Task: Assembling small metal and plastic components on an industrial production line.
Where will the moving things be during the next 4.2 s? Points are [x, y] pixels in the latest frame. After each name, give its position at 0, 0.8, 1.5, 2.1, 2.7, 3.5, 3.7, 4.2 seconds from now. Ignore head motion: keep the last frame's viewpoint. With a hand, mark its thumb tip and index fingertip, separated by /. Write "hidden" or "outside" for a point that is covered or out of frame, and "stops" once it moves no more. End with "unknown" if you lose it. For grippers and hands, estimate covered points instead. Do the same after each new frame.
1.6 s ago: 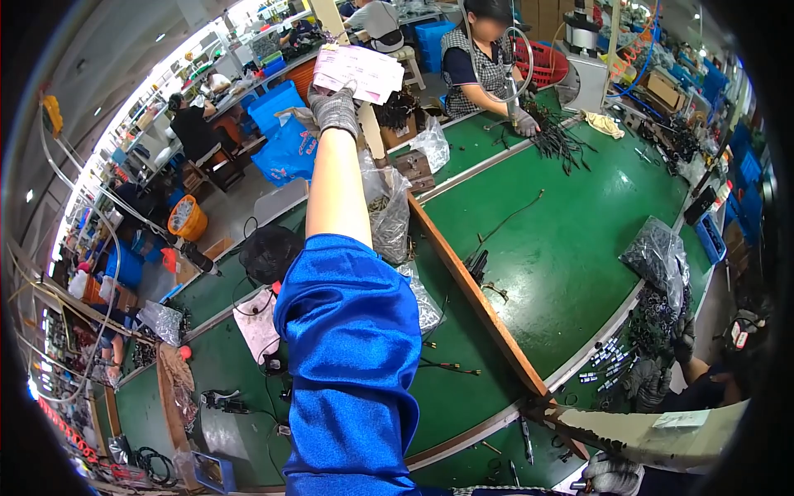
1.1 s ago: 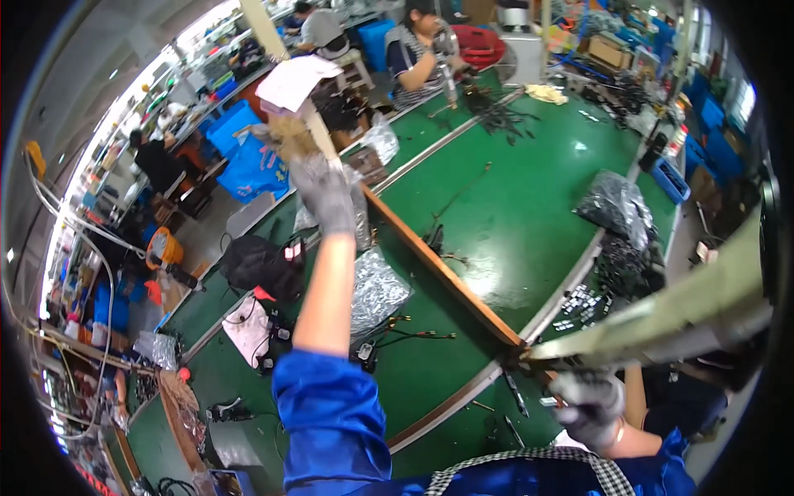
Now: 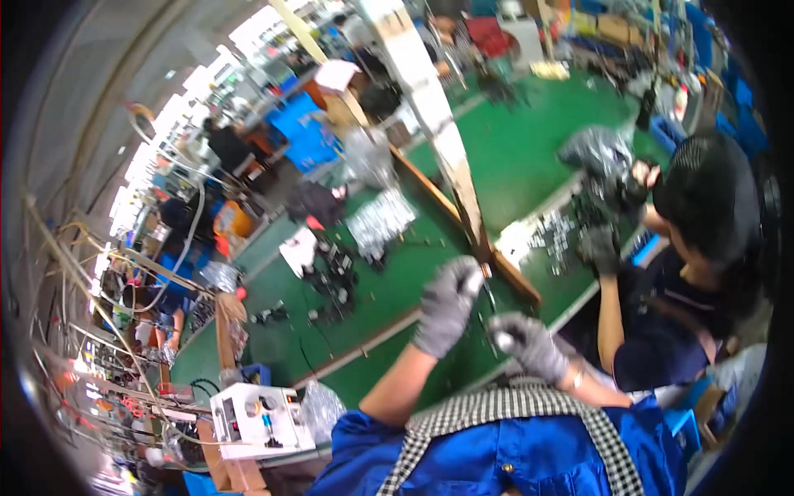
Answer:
small metal connector: [502, 339] [504, 359] [547, 438] hidden hidden hidden hidden hidden
left hand: [473, 274]/[472, 266] [500, 353]/[499, 345] [532, 444]/[528, 440] outside outside outside outside outside
right hand: [499, 340]/[495, 326] [512, 353]/[510, 347] [555, 454]/[548, 438] outside outside outside outside [233, 472]/[230, 468]

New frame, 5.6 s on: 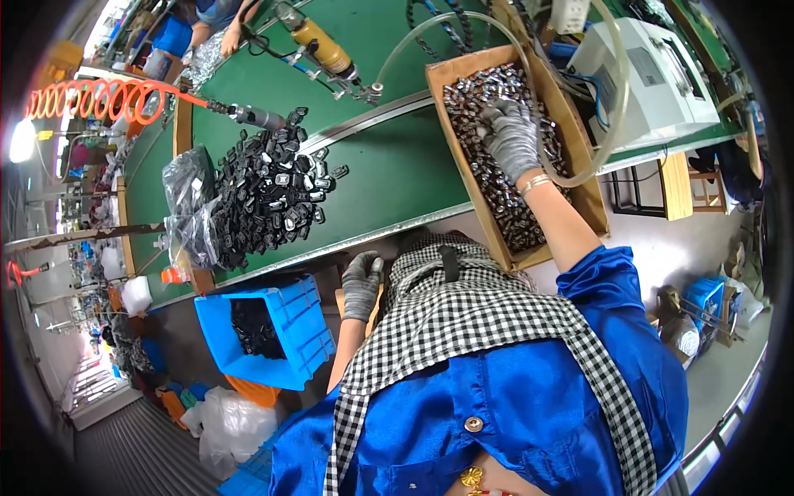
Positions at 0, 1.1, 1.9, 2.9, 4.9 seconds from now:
left hand: [381, 259]/[378, 255] [312, 232]/[313, 226] [326, 226]/[324, 225] unknown
right hand: [488, 128]/[488, 116] [547, 126]/[540, 123] [391, 157]/[384, 144] [384, 202]/[388, 198] [384, 199]/[388, 193]

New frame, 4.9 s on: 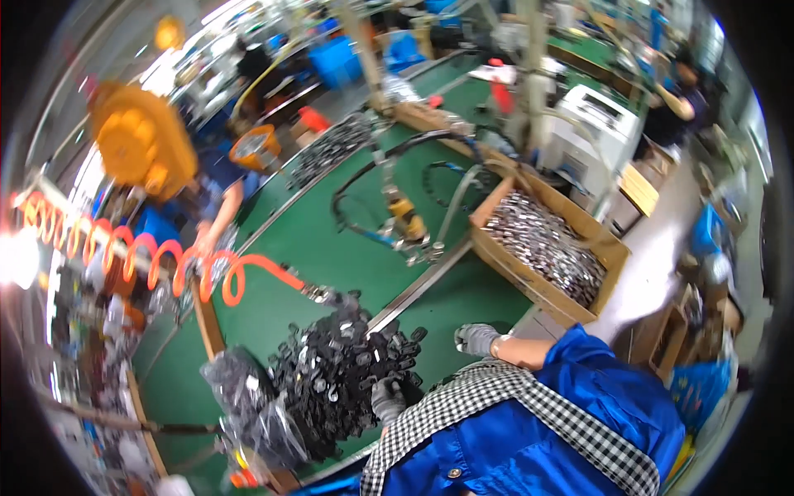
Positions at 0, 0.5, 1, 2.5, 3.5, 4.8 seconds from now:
clear water bottle: [228, 443] [228, 443] [228, 443] [192, 455] [377, 345] [429, 363]
bottle lid with strap: [221, 437] [221, 437] [221, 437] [167, 445] [342, 329] [366, 330]
right hand: [460, 348]/[460, 342] [470, 336]/[472, 331] [452, 327]/[458, 326] [342, 392]/[329, 380] [399, 373]/[384, 311] [431, 393]/[345, 327]

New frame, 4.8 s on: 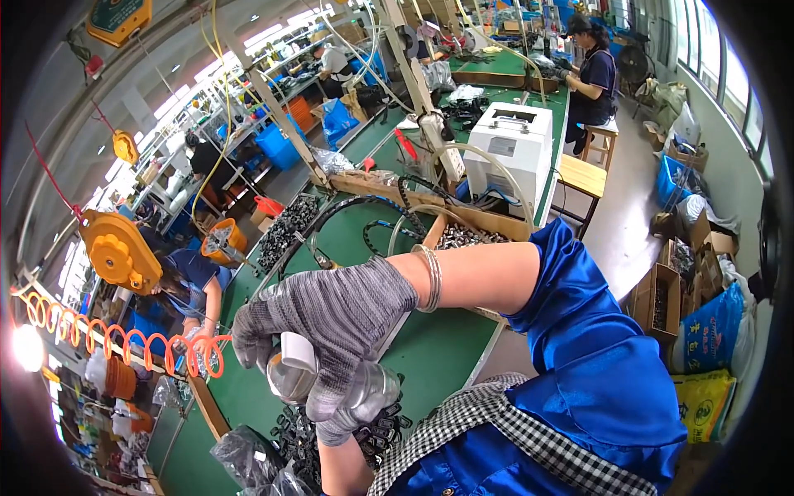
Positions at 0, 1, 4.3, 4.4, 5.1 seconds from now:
clear water bottle: [354, 392] [360, 363] [588, 374] [575, 375] [567, 386]
bottle lid with strap: [293, 372] [353, 338] [614, 355] [595, 359] [578, 373]
left hand: [361, 383]/[345, 347] [393, 357]/[373, 325] [598, 409]/[595, 369] [584, 405]/[572, 363] [576, 391]/[559, 359]
right hand: [327, 405]/[254, 361] [350, 383]/[321, 285] [614, 382]/[596, 336] [595, 381]/[582, 347] [581, 389]/[578, 351]

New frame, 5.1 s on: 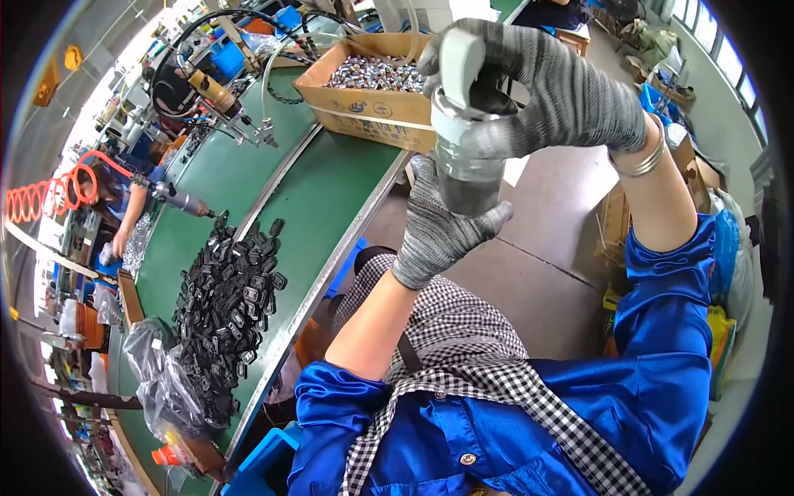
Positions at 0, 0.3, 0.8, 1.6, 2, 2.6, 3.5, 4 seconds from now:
clear water bottle: [469, 171] [471, 182] [492, 328] [512, 386] [509, 378] [511, 362] [497, 372] [470, 417]
bottle lid with strap: [469, 109] [515, 64] hidden hidden hidden hidden hidden hidden
left hand: [505, 216]/[464, 151] [502, 237]/[469, 162] [497, 308]/[492, 221] [449, 308]/[472, 292] [473, 308]/[512, 276] [476, 282]/[522, 239] [474, 262]/[532, 198] [463, 299]/[540, 224]
right hand: [477, 130]/[439, 39] [554, 49]/[480, 38] [498, 244]/[479, 252] [491, 259]/[473, 267] [491, 258]/[472, 266] [485, 266]/[464, 275] stops

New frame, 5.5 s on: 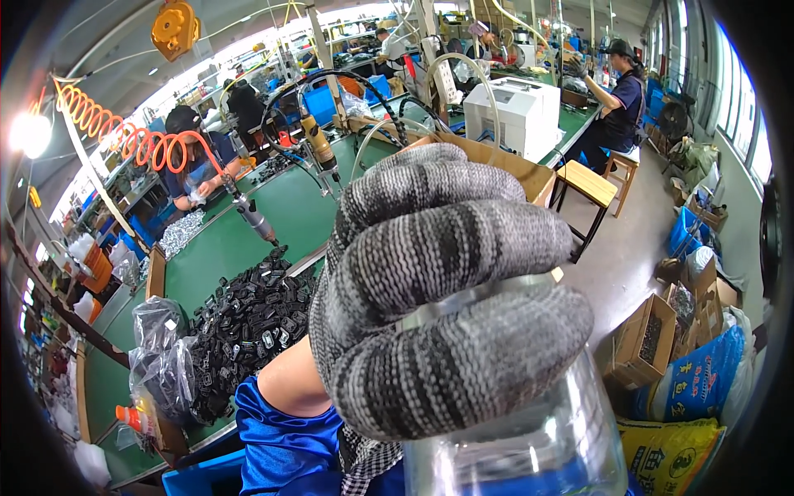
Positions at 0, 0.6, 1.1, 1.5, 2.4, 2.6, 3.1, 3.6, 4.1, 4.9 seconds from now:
clear water bottle: [509, 415] [507, 416] [505, 421] [511, 422] [509, 414] [512, 411] [532, 353] [510, 296] [506, 270] [482, 284]
bottle lid with strap: hidden hidden hidden hidden hidden hidden hidden [534, 252] [518, 225] [498, 253]
left hand: [502, 338]/[560, 313] [503, 348]/[562, 313] [495, 347]/[558, 310] [500, 358]/[566, 328] [501, 348]/[556, 301] [507, 348]/[555, 297] [522, 388]/[532, 306] [526, 352]/[512, 274] [532, 316]/[505, 248] [510, 344]/[499, 259]
right hand: [502, 363]/[482, 368] [503, 363]/[483, 368] [502, 363]/[482, 368] [502, 363]/[482, 369] [503, 362]/[482, 369] [506, 363]/[487, 367] [566, 309]/[540, 311] [545, 290]/[520, 194] [498, 244]/[513, 157] [497, 246]/[487, 169]

